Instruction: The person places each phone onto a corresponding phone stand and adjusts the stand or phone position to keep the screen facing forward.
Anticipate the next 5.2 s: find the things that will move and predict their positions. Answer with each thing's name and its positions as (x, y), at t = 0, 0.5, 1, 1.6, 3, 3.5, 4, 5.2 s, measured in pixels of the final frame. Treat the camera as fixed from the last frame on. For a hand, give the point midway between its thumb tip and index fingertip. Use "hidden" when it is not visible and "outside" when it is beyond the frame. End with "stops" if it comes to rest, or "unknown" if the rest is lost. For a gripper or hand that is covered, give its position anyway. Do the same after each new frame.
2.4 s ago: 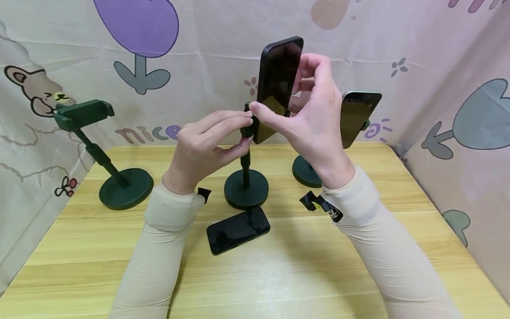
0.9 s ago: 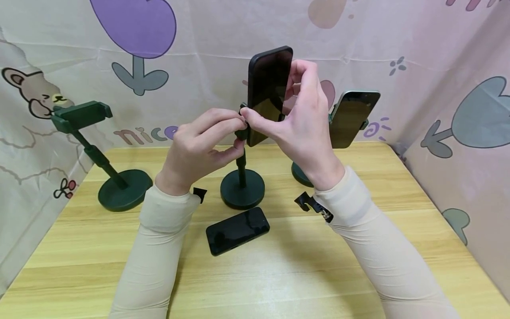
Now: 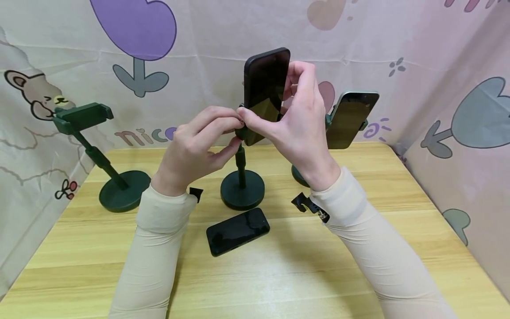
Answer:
black smartphone: (265, 93) (266, 94) (267, 95) (270, 96) (265, 114) stops
left hand: (234, 129) (233, 124) (237, 120) (238, 134) (236, 130) (234, 125) (234, 128) (236, 140)
right hand: (257, 90) (258, 91) (260, 87) (259, 79) (260, 98) (271, 105) (274, 129) (238, 171)

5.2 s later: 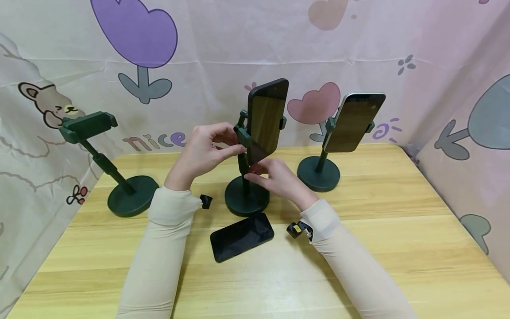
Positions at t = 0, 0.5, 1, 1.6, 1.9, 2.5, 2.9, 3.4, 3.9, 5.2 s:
black smartphone: (266, 121) (255, 119) (251, 111) (265, 101) (273, 99) stops
dark green phone stand: (244, 167) (246, 164) (249, 153) (259, 145) (264, 142) stops
left hand: (236, 145) (238, 135) (240, 126) (252, 117) (257, 115) (256, 115) (252, 122) (224, 138) (179, 152) (86, 157)
right hand: (240, 176) (242, 166) (244, 155) (252, 148) (257, 144) (262, 152) (259, 163) (242, 168) (227, 169) (181, 177)

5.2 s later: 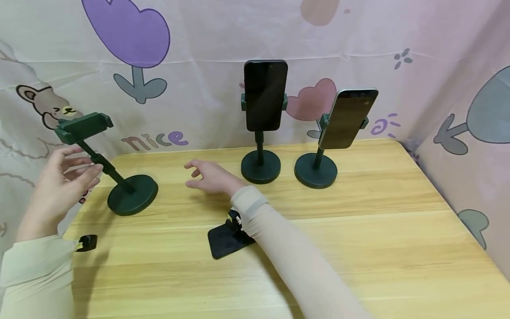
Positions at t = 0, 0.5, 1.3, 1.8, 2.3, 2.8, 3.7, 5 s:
dark green phone stand: (104, 164) (105, 165) (151, 166) (179, 164) (194, 167) stops
left hand: (83, 158) (91, 160) (138, 158) (170, 156) (184, 159) (186, 159) (181, 169) (215, 244)
right hand: (178, 176) (168, 182) (165, 181) (181, 179) (195, 182) (197, 186) (221, 210) (248, 228)

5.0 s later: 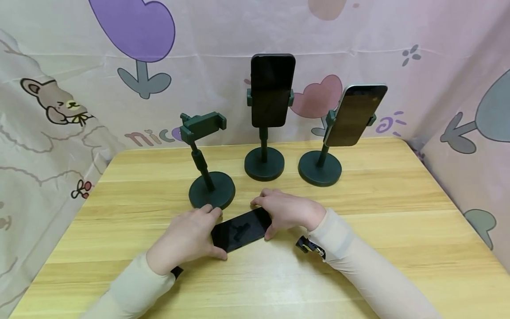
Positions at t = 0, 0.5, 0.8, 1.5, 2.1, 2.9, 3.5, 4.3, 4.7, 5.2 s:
black smartphone: (241, 230) (241, 231) (241, 231) (245, 217) (241, 218) (237, 210) (235, 190) (238, 182) (242, 184) (241, 190)
left hand: (219, 240) (219, 245) (219, 245) (226, 228) (223, 225) (218, 197) (216, 187) (224, 194) (228, 198) (228, 197)
right hand: (252, 225) (254, 229) (254, 228) (257, 213) (255, 209) (249, 198) (255, 162) (241, 165) stops

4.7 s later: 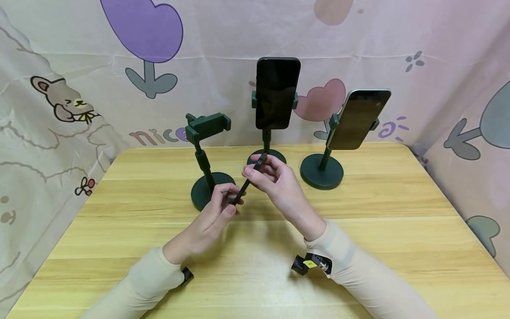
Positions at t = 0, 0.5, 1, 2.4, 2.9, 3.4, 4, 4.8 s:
dark green phone stand: (203, 160) (203, 160) (203, 160) (199, 161) (199, 161) (197, 161) (195, 163) (192, 165)
black smartphone: (247, 183) (247, 188) (254, 182) (230, 96) (222, 83) (209, 83) (211, 88) (208, 87)
left hand: (231, 198) (231, 197) (173, 161) (191, 117) (191, 120) (189, 121) (189, 120) (185, 125)
right hand: (244, 166) (243, 168) (249, 160) (226, 68) (218, 59) (201, 53) (203, 57) (196, 57)

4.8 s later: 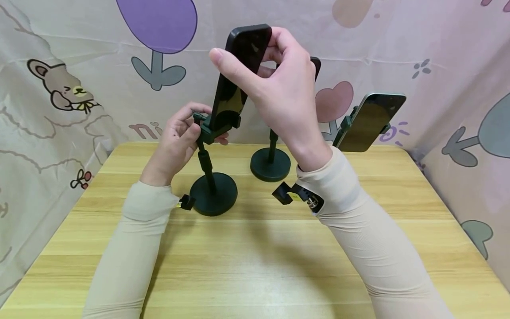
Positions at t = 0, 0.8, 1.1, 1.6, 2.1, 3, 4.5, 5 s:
dark green phone stand: (205, 161) (205, 162) (206, 161) (206, 162) (206, 162) (204, 164) (214, 168) (214, 171)
black smartphone: (237, 82) (240, 83) (238, 91) (251, 88) (239, 110) (231, 122) (237, 120) (236, 121)
left hand: (200, 120) (202, 122) (202, 122) (203, 122) (202, 122) (204, 125) (211, 140) (206, 141)
right hand: (227, 49) (231, 51) (234, 58) (246, 65) (230, 95) (221, 109) (227, 110) (222, 113)

